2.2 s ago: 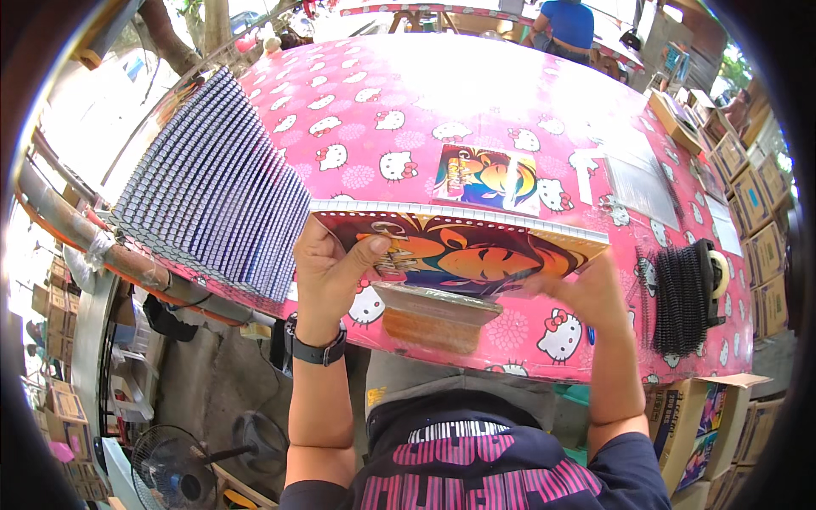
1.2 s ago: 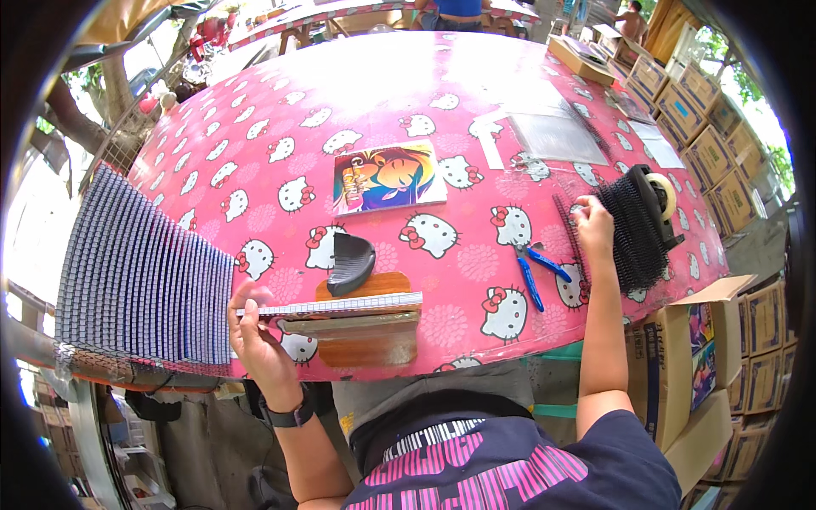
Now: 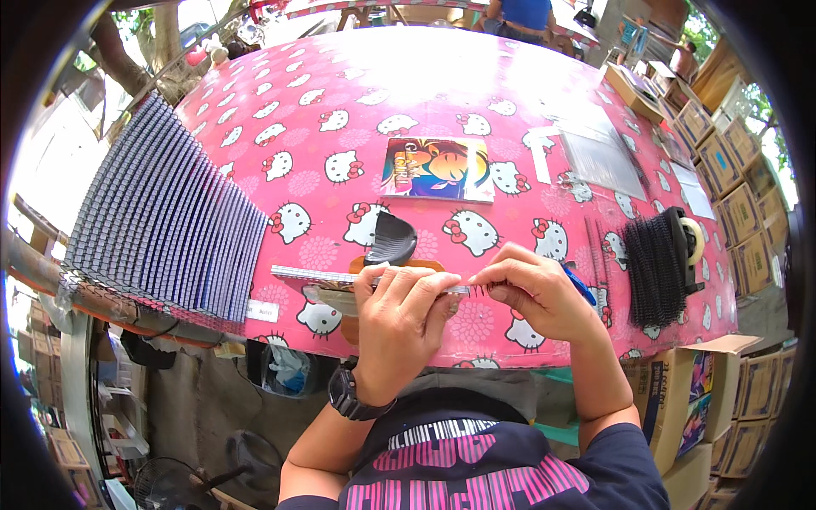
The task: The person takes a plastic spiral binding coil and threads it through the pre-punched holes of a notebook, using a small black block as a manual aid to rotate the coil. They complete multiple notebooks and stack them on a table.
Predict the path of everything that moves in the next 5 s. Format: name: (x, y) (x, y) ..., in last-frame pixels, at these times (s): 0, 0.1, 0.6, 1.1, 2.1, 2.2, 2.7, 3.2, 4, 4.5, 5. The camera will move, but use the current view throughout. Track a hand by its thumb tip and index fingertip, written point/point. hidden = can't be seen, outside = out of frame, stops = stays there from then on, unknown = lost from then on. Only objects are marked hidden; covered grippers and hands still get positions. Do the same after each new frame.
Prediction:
notebook with colorful cartoon cover: (357, 282) (355, 280) (343, 285) (342, 286) (372, 296) (370, 296) (353, 291) (354, 291) (358, 295) (360, 291) (378, 296)
black plastic spiral coil: (491, 289) (488, 292) (500, 317) (485, 318) (451, 319) (442, 319) (390, 307) (369, 318) (344, 315) (345, 295) (316, 279)
small black rubber block: (393, 240) (393, 240) (387, 244) (433, 243) (463, 262) (431, 264) (404, 253) (384, 264) (357, 256) (351, 238) (368, 242)
left hand: (450, 295)/(454, 279) (457, 297)/(458, 281) (464, 307)/(462, 291) (466, 300)/(463, 287) (410, 302)/(382, 239) (405, 302)/(376, 240) (377, 293)/(331, 237) (336, 279)/(301, 248) (312, 273)/(303, 249) (306, 273)/(304, 254) (364, 270)/(355, 252)
right hand: (489, 295)/(477, 280) (487, 300)/(474, 279) (406, 267)/(377, 227) (433, 274)/(423, 235) (461, 278)/(440, 255) (461, 284)/(436, 260) (417, 269)/(402, 251) (407, 279)/(378, 261) (360, 247)/(355, 240) (355, 255)/(355, 238) (372, 281)/(373, 249)

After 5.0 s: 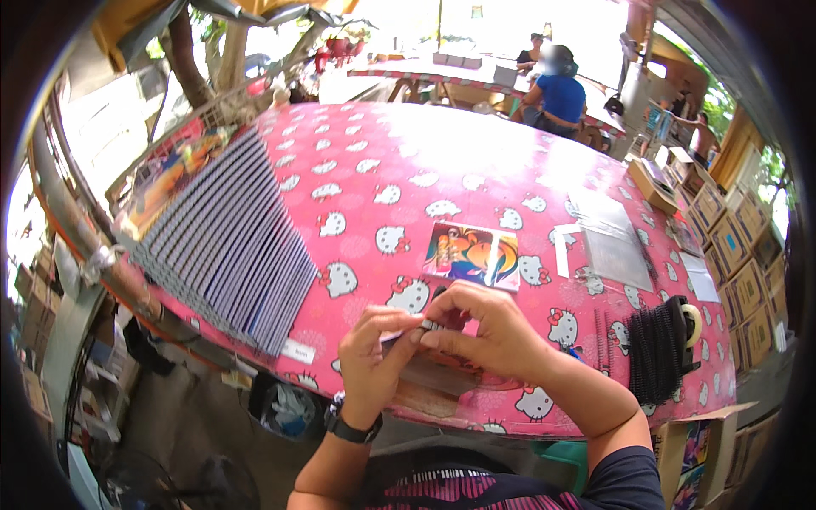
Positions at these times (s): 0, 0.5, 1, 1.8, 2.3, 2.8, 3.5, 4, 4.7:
notebook with colorful cartoon cover: (440, 351) (455, 356) (426, 314) (177, 292) (161, 183) (174, 173) (190, 154) stops
black plastic spiral coil: (433, 326) hidden hidden (202, 174) (206, 196) (211, 190) hidden hidden hidden
left hand: (417, 333)/(413, 317) (422, 341)/(383, 316) (381, 349)/(347, 307) (212, 229)/(191, 147) (116, 210)/(117, 206) (116, 208)/(123, 189) (249, 421)/(257, 359) (302, 400)/(314, 348) (323, 360)/(320, 308)
right hand: (427, 341)/(429, 317) (427, 345)/(436, 334) (435, 265)/(440, 256) (202, 204)/(226, 162) (236, 118)/(240, 125) (252, 127)/(258, 117) (485, 254)/(484, 230) (489, 251)/(500, 240) (498, 243)/(499, 220)

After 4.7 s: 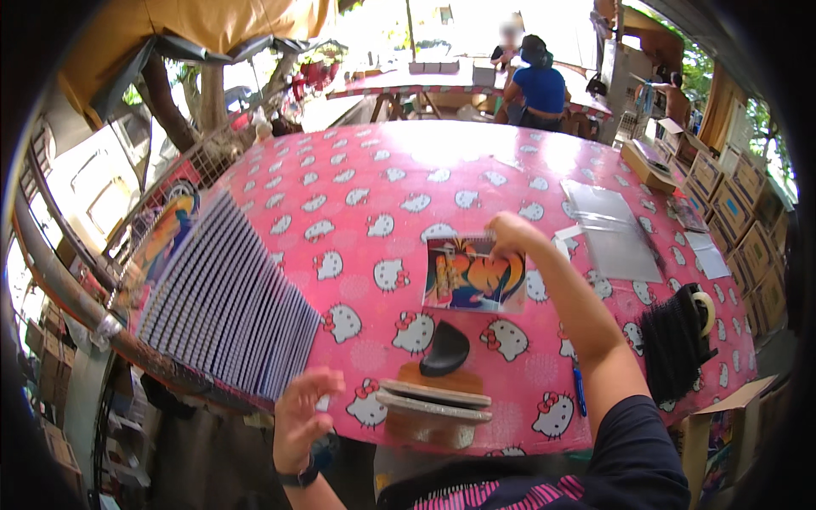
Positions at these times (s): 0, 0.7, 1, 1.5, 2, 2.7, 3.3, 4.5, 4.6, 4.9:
notebook with colorful cartoon cover: (474, 274) (447, 379) (443, 386) (459, 411) (460, 403) (422, 392) (413, 393) (406, 392) (405, 391) (433, 407)
black plastic spiral coil: (608, 349) (608, 349) (608, 349) (608, 349) (614, 356) (537, 394) (529, 407) hidden hidden (529, 412)
small black rubber block: (445, 349) (445, 349) (445, 349) (445, 349) (445, 349) (445, 349) (445, 349) (526, 374) (525, 374) (513, 374)
left hand: (331, 421)/(321, 369) (382, 378)/(363, 348) (377, 381)/(357, 351) (358, 379)/(350, 357) (347, 364)/(353, 363) (508, 405)/(491, 386) (500, 417)/(501, 400) (509, 412)/(504, 393) (508, 413)/(503, 391) (479, 418)/(476, 381)
right hand: (496, 262)/(494, 238) (502, 411)/(505, 390) (498, 410)/(499, 392) (500, 405)/(504, 373) (611, 323)/(612, 317) (537, 401)/(527, 384) (519, 417)/(509, 385) (567, 367)/(513, 365) (571, 367)/(515, 367) (515, 391)/(507, 367)

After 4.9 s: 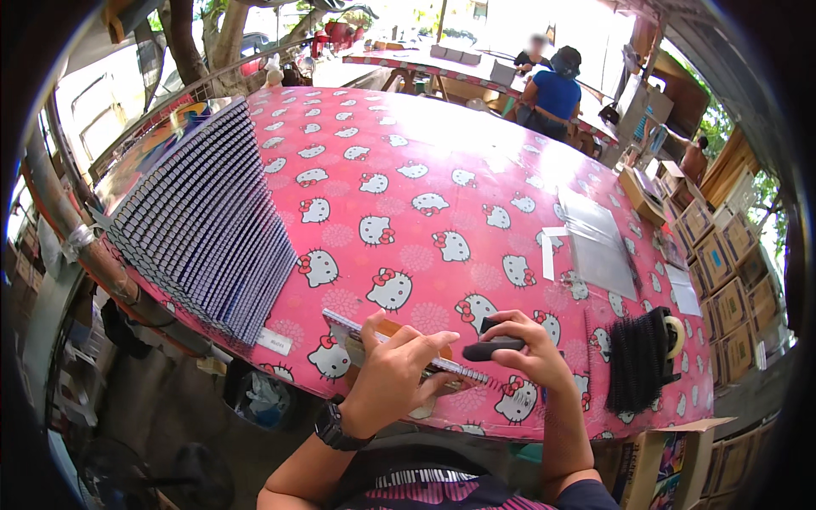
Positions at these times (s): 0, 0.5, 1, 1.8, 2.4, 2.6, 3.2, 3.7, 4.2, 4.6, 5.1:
notebook with colorful cartoon cover: (408, 361) (393, 351) (391, 342) (402, 346) (412, 352) (424, 357) (416, 359) (394, 355) (392, 358) (402, 357) (403, 352)
black plastic spiral coil: (504, 385) (488, 383) (478, 383) (525, 389) (516, 387) (513, 387) (505, 385) (498, 386) (470, 375) (473, 370) (436, 368)
small black rubber block: (492, 344) (484, 341) (449, 347) (453, 334) (458, 387) (482, 377) (482, 332) (437, 350) (420, 334) (416, 339) (393, 318)
left hand: (452, 383)/(457, 341) (379, 342)/(369, 322) (361, 333)/(342, 302) (406, 349)/(413, 332) (419, 362)/(425, 345) (433, 362)/(431, 352) (428, 369)/(420, 362) (401, 364)/(399, 340) (395, 362)/(390, 309) (358, 335)/(325, 286) (351, 326)/(344, 302)
right hand: (494, 359)/(485, 338) (481, 355)/(467, 334) (491, 357)/(442, 344) (464, 376)/(447, 317) (469, 442)/(445, 400) (484, 430)/(471, 378) (493, 363)/(474, 326) (448, 375)/(427, 348) (422, 347)/(416, 330) (422, 342)/(402, 326) (407, 325)/(388, 316)

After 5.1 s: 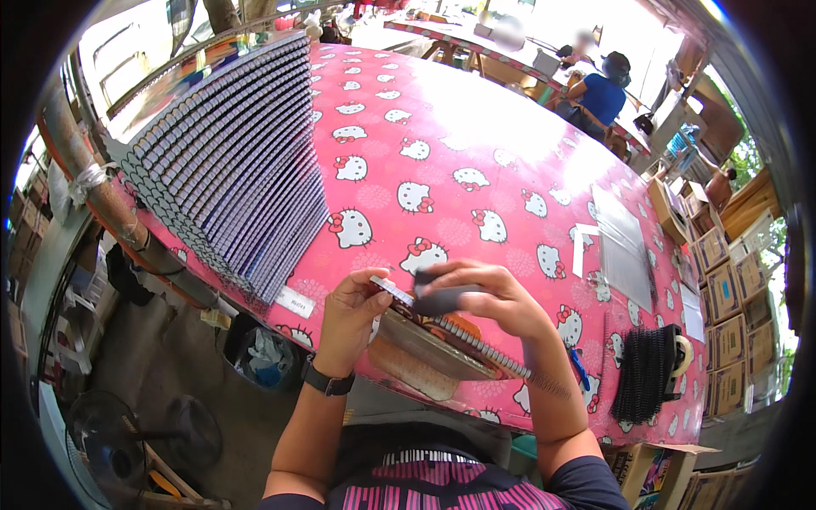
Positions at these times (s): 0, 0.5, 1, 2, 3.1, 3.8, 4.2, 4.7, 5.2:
notebook with colorful cartoon cover: (440, 330) (421, 308) (428, 320) (448, 334) (444, 336) (445, 340) (486, 351) (485, 363) (472, 313)
black plastic spiral coil: (491, 354) (506, 370) (518, 362) (485, 350) (485, 351) (457, 341) (521, 356) (497, 326) (568, 313)
small black rubber block: (440, 295) (464, 300) (476, 332) (440, 292) (488, 302) (428, 288) (458, 300) stops
left hand: (388, 296)/(384, 270) (398, 289)/(393, 262) (399, 298)/(393, 268) (387, 298)/(386, 274) (385, 305)/(377, 281) (386, 304)/(380, 280) (447, 302)/(443, 282) (469, 323)/(470, 319) (413, 282)/(321, 203)
right hand: (458, 304)/(433, 292) (461, 354)/(453, 296) (482, 401)/(467, 329) (462, 319)/(437, 290) (501, 364)/(485, 290) (445, 301)/(428, 291) (470, 311)/(468, 283) (475, 333)/(477, 305) (541, 227)/(541, 192)

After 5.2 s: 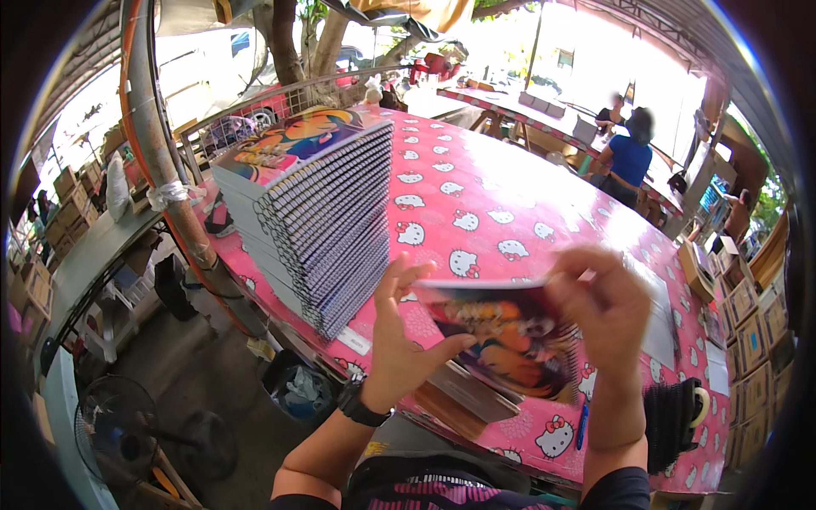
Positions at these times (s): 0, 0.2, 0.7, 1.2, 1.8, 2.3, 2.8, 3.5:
notebook with colorful cartoon cover: (507, 338) (447, 200) (302, 146) (299, 139) (299, 126) stops
black plastic spiral coil: (574, 342) (562, 228) (325, 164) (320, 154) (325, 147) stops
slotted wooden notebook stand: (465, 398) (465, 398) (465, 398) (465, 398) (473, 378) (509, 340) stops
tall stack of spiral notebooks: (312, 223) (312, 223) (312, 223) (312, 223) (320, 213) (319, 217) (327, 203) (288, 184)
left hand: (466, 323)/(408, 258) (373, 304)/(355, 259) (215, 132)/(243, 136) (199, 143)/(206, 130) (338, 355)/(313, 325) (343, 334)/(304, 317) (343, 319)/(291, 297) (314, 284)/(275, 265)
right hand: (555, 282)/(555, 259) (583, 72)/(573, 54) (384, 108)/(378, 112) (392, 106)/(387, 105) (500, 399)/(498, 366) (387, 322)/(398, 304) (368, 273)/(376, 262) (322, 146)/(341, 118)

